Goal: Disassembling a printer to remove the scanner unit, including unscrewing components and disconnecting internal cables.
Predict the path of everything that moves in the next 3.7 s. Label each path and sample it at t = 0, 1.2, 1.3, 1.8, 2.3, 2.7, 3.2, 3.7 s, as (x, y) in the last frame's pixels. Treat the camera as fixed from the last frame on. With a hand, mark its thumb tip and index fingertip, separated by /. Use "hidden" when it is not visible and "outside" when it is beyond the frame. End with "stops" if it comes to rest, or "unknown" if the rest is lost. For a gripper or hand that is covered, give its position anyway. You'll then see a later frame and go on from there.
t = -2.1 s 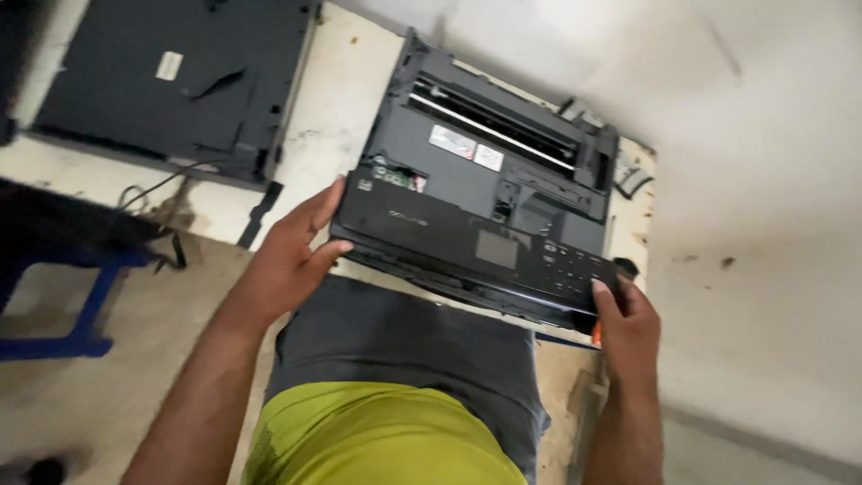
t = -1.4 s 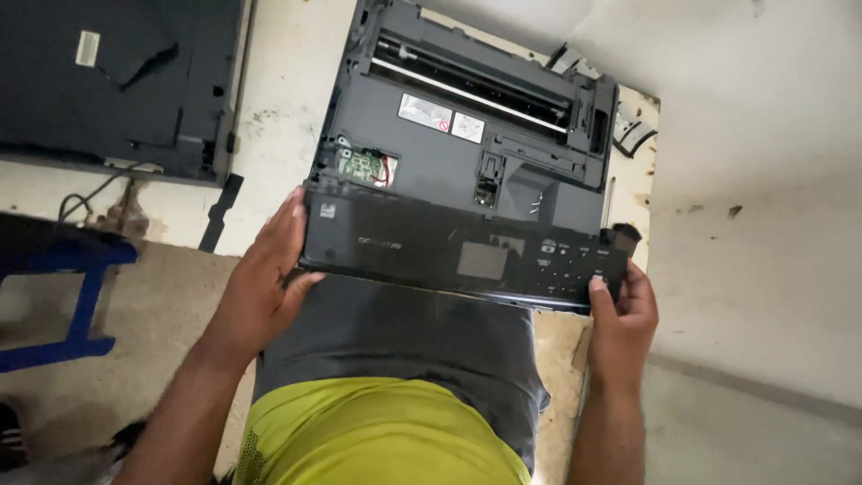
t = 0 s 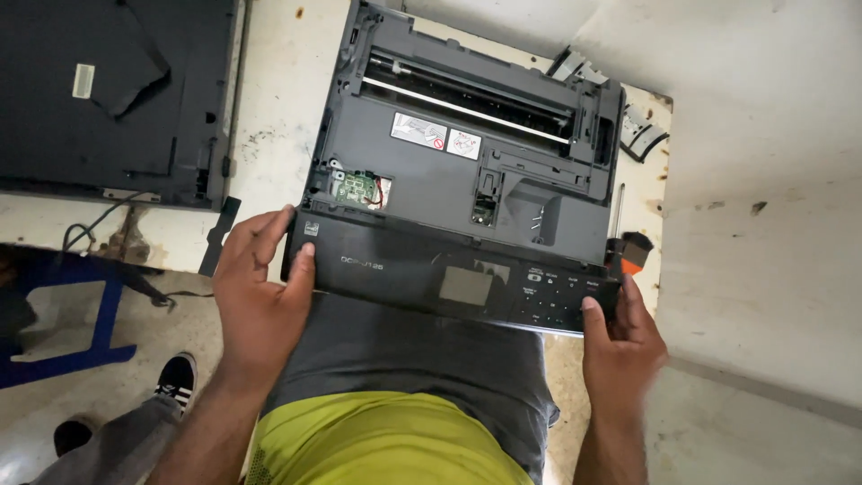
black printer control panel: (454, 276) (443, 281) (443, 278) (444, 269) (439, 279) (440, 292) (429, 319) (444, 298)
left hand: (304, 245)/(286, 207) (333, 193)/(298, 162) (334, 191)/(299, 162) (198, 235)/(204, 216) (255, 222)/(248, 188) (304, 210)/(299, 180) (298, 225)/(296, 189) (298, 208)/(296, 179)
right hand: (590, 302)/(630, 277) (563, 282)/(576, 256) (564, 280)/(574, 256) (566, 280)/(575, 261) (570, 281)/(571, 264) (582, 278)/(572, 264) (580, 272)/(569, 263) (561, 276)/(561, 262)

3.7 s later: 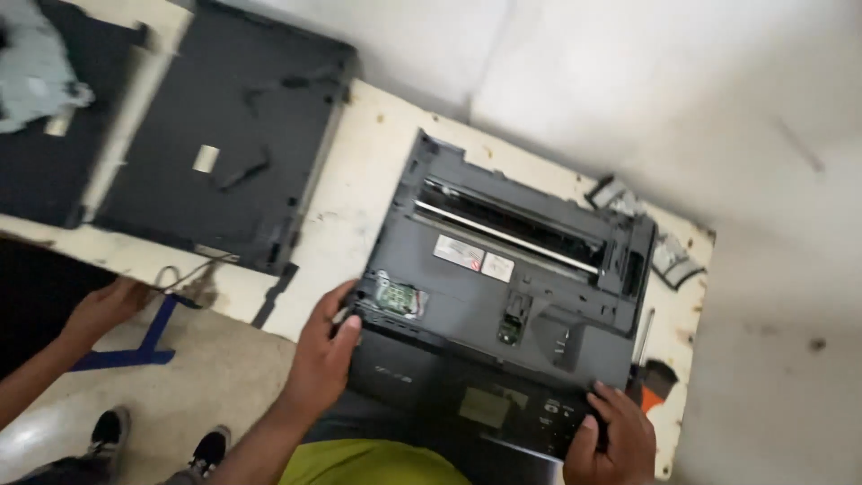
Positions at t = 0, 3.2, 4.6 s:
black scanner unit: (226, 141) (400, 66) (605, 101)
thin black cable: (186, 275) hidden (391, 44)
left hand: (353, 315)/(355, 282) outside/(12, 89) (471, 62)/(485, 3)
right hand: (587, 412)/(589, 393) outside (838, 189)/(791, 160)

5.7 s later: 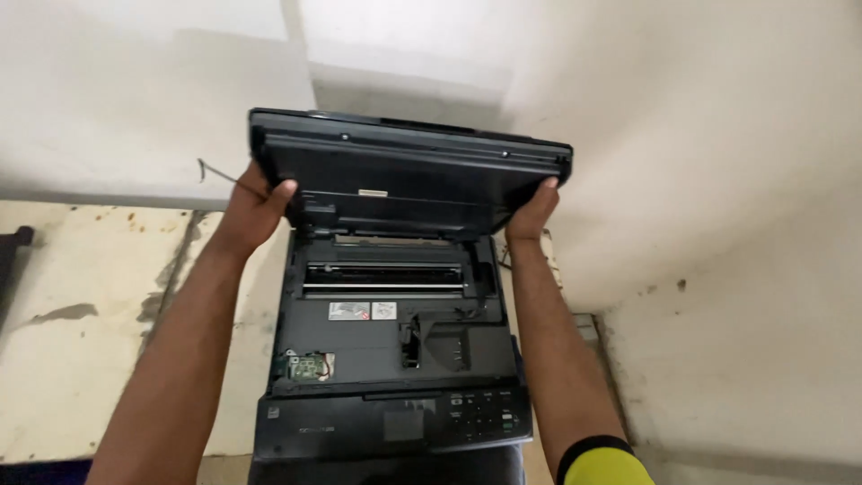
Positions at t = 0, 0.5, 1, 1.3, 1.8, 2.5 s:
thin black cable: (226, 176) (227, 178) (238, 168) (237, 169) (207, 194) (245, 301)
left hand: (289, 178)/(289, 140) (286, 174)/(286, 135) (292, 169)/(286, 136) (290, 170)/(271, 140) (254, 196)/(235, 170) (212, 322)/(229, 308)
right hand: (557, 177)/(525, 170) (554, 174)/(536, 164) (543, 157)/(526, 148) (542, 153)/(531, 150) (519, 167)/(550, 152) outside/(622, 484)

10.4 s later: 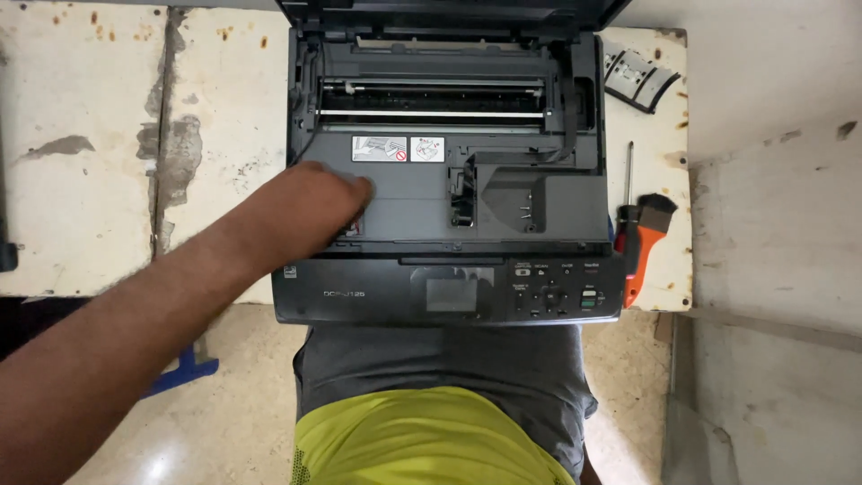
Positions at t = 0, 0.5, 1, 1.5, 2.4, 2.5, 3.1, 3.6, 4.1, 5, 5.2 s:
thin black cable: (308, 141) (308, 136) (301, 143) (293, 158) stops
flat black ribbon cable: (519, 158) (519, 158) (519, 158) (519, 158) (491, 159) (490, 176) (522, 196) (507, 200) (480, 183) stops
left hand: (323, 216)/(356, 190) (311, 224)/(340, 184) (317, 227)/(342, 187) (317, 239)/(331, 188) (325, 314)/(329, 291) (409, 279)/(406, 247) (516, 234)/(512, 216) (413, 184)/(420, 151) (242, 204)/(230, 189) (239, 209)/(235, 197) (240, 209)/(238, 198)

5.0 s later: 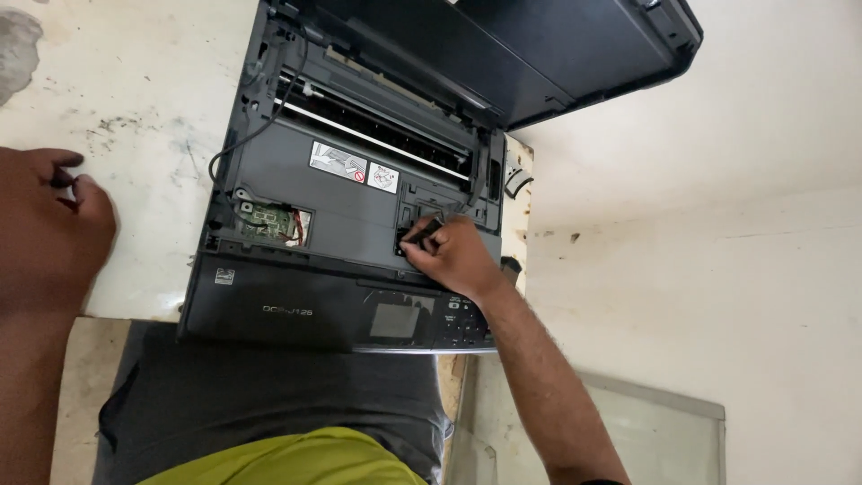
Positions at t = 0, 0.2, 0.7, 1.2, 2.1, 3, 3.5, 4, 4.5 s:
black scanner unit: (505, 47) (505, 47) (505, 47) (505, 47) (505, 47) (505, 47) outside (528, 64) (502, 131)
flat black ribbon cable: (426, 230) (427, 230) (426, 229) (425, 228) (419, 226) (480, 220) stops
left hand: (78, 178)/(73, 160) (80, 178)/(77, 161) (82, 177)/(74, 159) (81, 175)/(73, 159) (75, 181)/(79, 161) (24, 133)/(21, 99) outside outside (359, 85)/outside
right hand: (401, 248)/(414, 261) (401, 248)/(405, 254) (402, 249)/(407, 253) (401, 249)/(406, 252) (404, 251)/(431, 264) (563, 377)/(562, 368) unknown

